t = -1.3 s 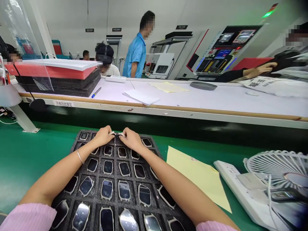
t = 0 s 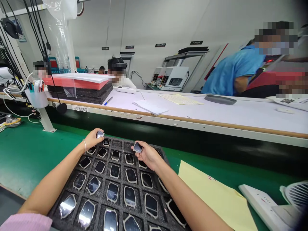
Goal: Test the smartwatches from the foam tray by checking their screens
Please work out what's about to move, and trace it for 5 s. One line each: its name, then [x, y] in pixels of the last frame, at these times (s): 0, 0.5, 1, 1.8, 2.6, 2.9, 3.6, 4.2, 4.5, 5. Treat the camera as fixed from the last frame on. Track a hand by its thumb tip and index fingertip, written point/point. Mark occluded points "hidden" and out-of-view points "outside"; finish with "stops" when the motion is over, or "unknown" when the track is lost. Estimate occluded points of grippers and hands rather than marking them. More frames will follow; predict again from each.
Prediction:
silver smartwatch: [100, 134] [114, 140] [117, 144] [115, 148] [115, 149] stops
silver smartwatch: [138, 148] [128, 150] [133, 145] [130, 151] [129, 153] stops
left hand: [105, 137]/[105, 132] [117, 144]/[119, 137] [121, 145]/[121, 138] [120, 148]/[120, 142] [119, 149]/[119, 142] [123, 148]/[121, 143] stops
right hand: [136, 138]/[136, 143] [129, 149]/[126, 142] [134, 144]/[131, 136] [133, 147]/[127, 140] [133, 148]/[127, 141] [132, 149]/[126, 142] stops

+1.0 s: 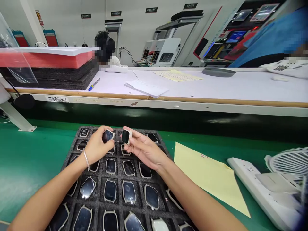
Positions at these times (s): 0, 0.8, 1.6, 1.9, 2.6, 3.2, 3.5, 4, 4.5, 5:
silver smartwatch: [108, 136] [108, 140] [107, 141] [109, 142] stops
silver smartwatch: [126, 136] [123, 141] [122, 143] [122, 144] stops
left hand: [112, 140]/[112, 131] [111, 144]/[111, 135] [111, 144]/[110, 136] [115, 144]/[112, 136] stops
right hand: [128, 138]/[123, 128] [127, 143]/[120, 133] [127, 143]/[119, 134] [126, 146]/[118, 135] stops

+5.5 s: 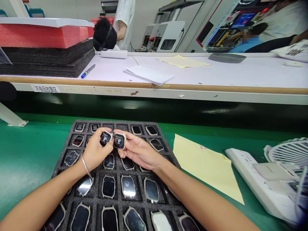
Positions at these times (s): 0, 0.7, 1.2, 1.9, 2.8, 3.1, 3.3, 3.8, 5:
silver smartwatch: [105, 138] [105, 133] [110, 137] [110, 138] stops
silver smartwatch: [119, 141] [119, 137] [124, 137] stops
right hand: [124, 143]/[115, 131] [123, 136]/[116, 130] [124, 137]/[120, 129] [123, 138]/[120, 131] [123, 138]/[122, 131] [124, 137]/[122, 132] [123, 137]/[122, 132] [124, 141]/[122, 131] [126, 145]/[122, 131]

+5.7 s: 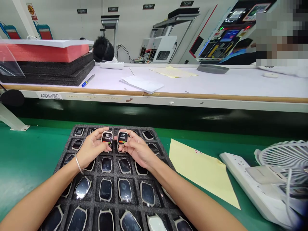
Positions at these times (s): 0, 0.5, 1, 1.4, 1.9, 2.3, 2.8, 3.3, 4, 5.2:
silver smartwatch: [123, 138] [136, 176] [157, 198] [122, 138] [121, 139] [121, 140] [120, 141] stops
right hand: [123, 145]/[121, 132] [133, 193]/[134, 166] [145, 199]/[140, 170] [121, 140]/[121, 132] [121, 138]/[119, 133] [120, 142]/[120, 134] [119, 147]/[118, 134] [118, 148]/[118, 135] [119, 148]/[117, 135] [121, 151]/[117, 135]

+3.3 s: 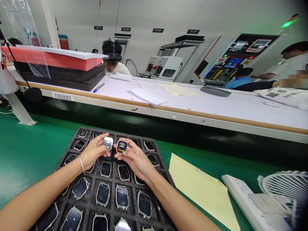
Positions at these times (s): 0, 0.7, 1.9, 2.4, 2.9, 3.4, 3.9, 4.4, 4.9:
silver smartwatch: [108, 144] [109, 144] [110, 144] [110, 144] [112, 145] [113, 147] [111, 140] [106, 82] [105, 71]
silver smartwatch: [122, 146] [121, 146] [121, 147] [121, 147] [123, 146] [124, 147] [123, 142] [134, 89] [139, 71]
left hand: [110, 147]/[109, 134] [113, 151]/[112, 135] [112, 151]/[112, 137] [114, 151]/[112, 137] [112, 151]/[114, 137] [113, 148]/[114, 139] [111, 144]/[114, 132] [114, 95]/[108, 71] [118, 84]/[112, 48]
right hand: [121, 152]/[121, 140] [121, 153]/[120, 140] [123, 155]/[120, 140] [121, 153]/[119, 140] [123, 152]/[121, 140] [122, 148]/[121, 141] [124, 146]/[122, 136] [137, 77]/[133, 79] [152, 53]/[142, 54]

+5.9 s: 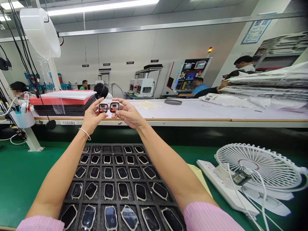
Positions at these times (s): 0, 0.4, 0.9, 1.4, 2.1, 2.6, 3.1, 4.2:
silver smartwatch: [103, 108] [103, 110] [102, 114] [103, 116] [92, 128] [95, 130] [98, 131] [110, 147]
silver smartwatch: [115, 107] [114, 109] [113, 113] [114, 115] [127, 128] [127, 130] [127, 132] [121, 146]
left hand: [108, 115]/[104, 99] [107, 115]/[103, 100] [107, 117]/[104, 106] [106, 118]/[104, 107] [89, 127]/[90, 120] unknown
right hand: [115, 113]/[113, 101] [115, 116]/[113, 102] [115, 116]/[112, 107] [115, 118]/[112, 109] [132, 125]/[127, 123] unknown

